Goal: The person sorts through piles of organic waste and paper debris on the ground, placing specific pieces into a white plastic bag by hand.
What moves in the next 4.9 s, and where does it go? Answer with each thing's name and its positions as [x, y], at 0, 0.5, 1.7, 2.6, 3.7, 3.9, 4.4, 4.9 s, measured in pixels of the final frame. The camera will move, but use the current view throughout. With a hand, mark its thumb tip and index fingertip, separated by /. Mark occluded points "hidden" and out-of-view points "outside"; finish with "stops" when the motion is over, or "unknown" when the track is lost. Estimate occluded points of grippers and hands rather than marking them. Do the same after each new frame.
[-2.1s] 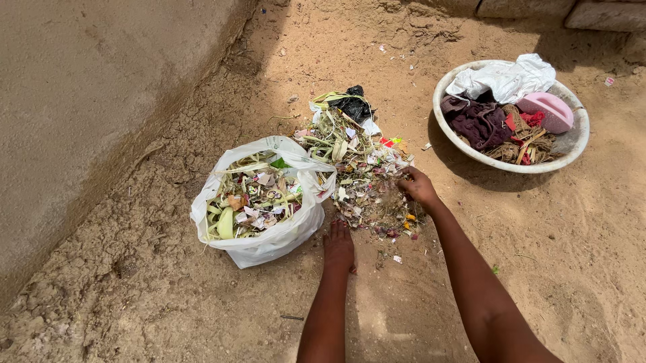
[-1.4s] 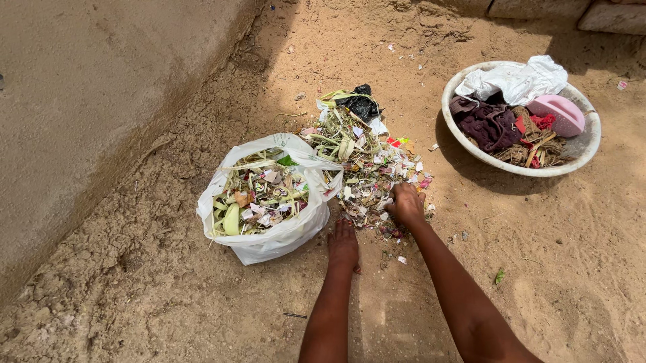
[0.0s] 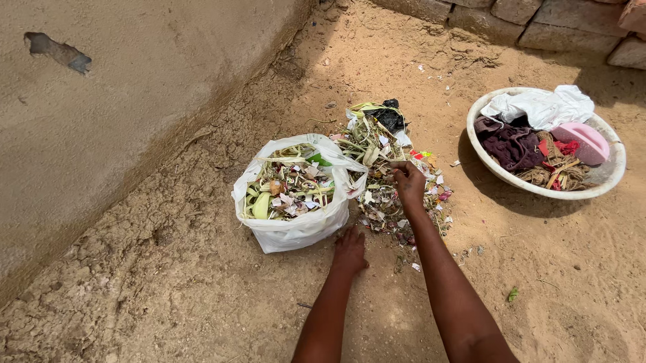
left hand: [366, 267]/[361, 232] [363, 237]/[362, 210] [402, 213]/[401, 194] [378, 255]/[366, 221] [374, 238]/[371, 235] [371, 227]/[368, 211] [378, 236]/[363, 195] [379, 236]/[368, 199]
right hand: [397, 170]/[394, 164] [438, 217]/[442, 207] [414, 212]/[411, 198] [443, 212]/[433, 208] [442, 188]/[442, 170] [448, 183]/[441, 171] [435, 168]/[447, 154] [405, 182]/[413, 180]

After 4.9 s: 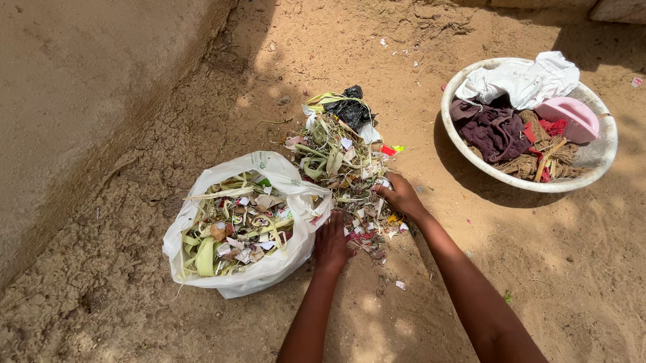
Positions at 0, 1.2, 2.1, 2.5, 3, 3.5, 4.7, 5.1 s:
left hand: [355, 254]/[337, 212] [338, 258]/[327, 230] [335, 252]/[330, 231] [346, 245]/[350, 232] [357, 250]/[353, 230] [272, 217]/[259, 192] [358, 276]/[359, 241] [355, 277]/[355, 237]
right hand: [376, 188]/[386, 183] [383, 202]/[380, 197] [356, 229]/[361, 232] [365, 219]/[365, 217] [362, 203]/[362, 199] [276, 190]/[270, 178] [382, 241]/[380, 232] [379, 231]/[379, 227]

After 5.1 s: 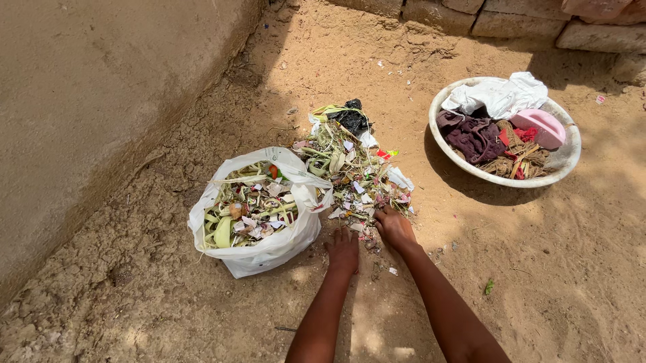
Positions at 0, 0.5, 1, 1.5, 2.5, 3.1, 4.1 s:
left hand: [354, 270]/[354, 233] [354, 262]/[353, 228] [354, 254]/[353, 225] [354, 247]/[352, 224] [356, 247]/[352, 224] [356, 251]/[351, 227] [352, 253]/[352, 234]
right hand: [375, 223]/[375, 220] [389, 200]/[389, 201] [394, 199]/[395, 197] [392, 224]/[378, 202] [407, 207]/[405, 202] [404, 202]/[401, 198] [397, 209]/[393, 204]

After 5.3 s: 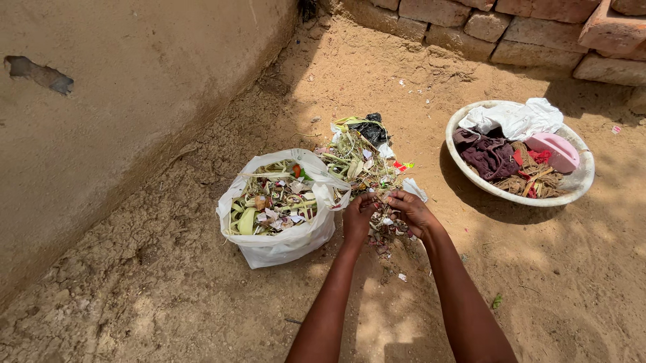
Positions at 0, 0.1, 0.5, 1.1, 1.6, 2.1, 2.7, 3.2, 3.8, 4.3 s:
crumpled white paper scrap: [415, 189] [415, 189] [415, 189] [415, 189] [415, 189] [415, 189] [415, 189] [415, 189] [405, 187] [384, 194]
left hand: [376, 205]/[375, 193] [372, 204]/[371, 196] [323, 182]/[321, 174] [265, 190]/[266, 176] [361, 208]/[368, 198] [360, 254]/[361, 227] [354, 254]/[357, 223] [353, 247]/[353, 218] [360, 245]/[364, 217] [374, 246]/[373, 214]
right hand: [389, 199]/[387, 198] [389, 197]/[387, 197] [381, 170]/[378, 169] [315, 184]/[295, 173] [380, 178]/[373, 171] [381, 218]/[377, 214] [369, 232]/[366, 227] [403, 210]/[402, 207] [409, 200]/[410, 200] [394, 195]/[395, 189]

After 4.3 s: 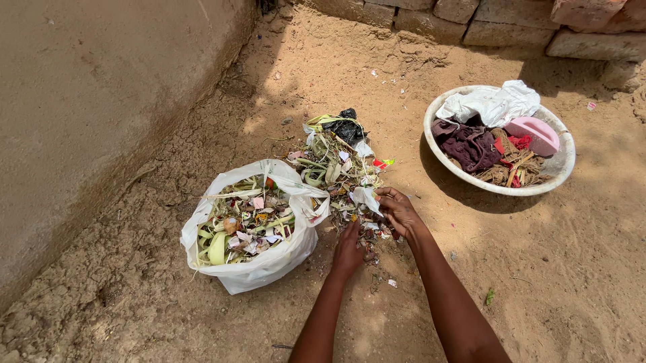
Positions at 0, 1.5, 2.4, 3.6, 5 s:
left hand: [362, 253]/[358, 220] [292, 198]/[291, 195] [359, 213]/[361, 200] [354, 252]/[346, 230] [309, 181]/[307, 172]
right hand: [377, 198]/[377, 192] [336, 178]/[332, 174] [367, 188]/[363, 183] [348, 151]/[353, 138] [355, 150]/[338, 150]

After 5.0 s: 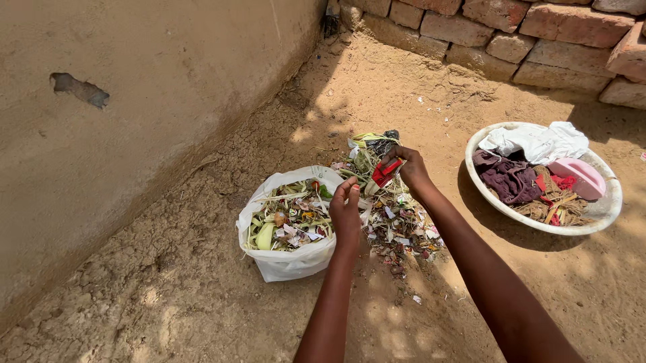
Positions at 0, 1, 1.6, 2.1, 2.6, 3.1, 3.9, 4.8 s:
black plastic bag: [384, 143] [384, 143] [384, 143] [384, 143] [384, 143] [391, 148] [403, 151] [355, 177]
red wrapper: [385, 172] [322, 232] hidden hidden [339, 228] [339, 228] [339, 228] hidden
left hand: [355, 187]/[354, 180] [320, 258]/[312, 248] [316, 252]/[309, 241] [382, 231]/[372, 188] [399, 233]/[408, 198] [400, 244]/[403, 204] [415, 212]/[396, 189] [349, 182]/[345, 166]
right hand: [399, 166]/[384, 164] [323, 218]/[320, 216] [334, 234]/[332, 236] [369, 180]/[360, 171] [408, 167]/[411, 157] [395, 165]/[397, 154] [431, 134]/[433, 131] [356, 184]/[351, 167]

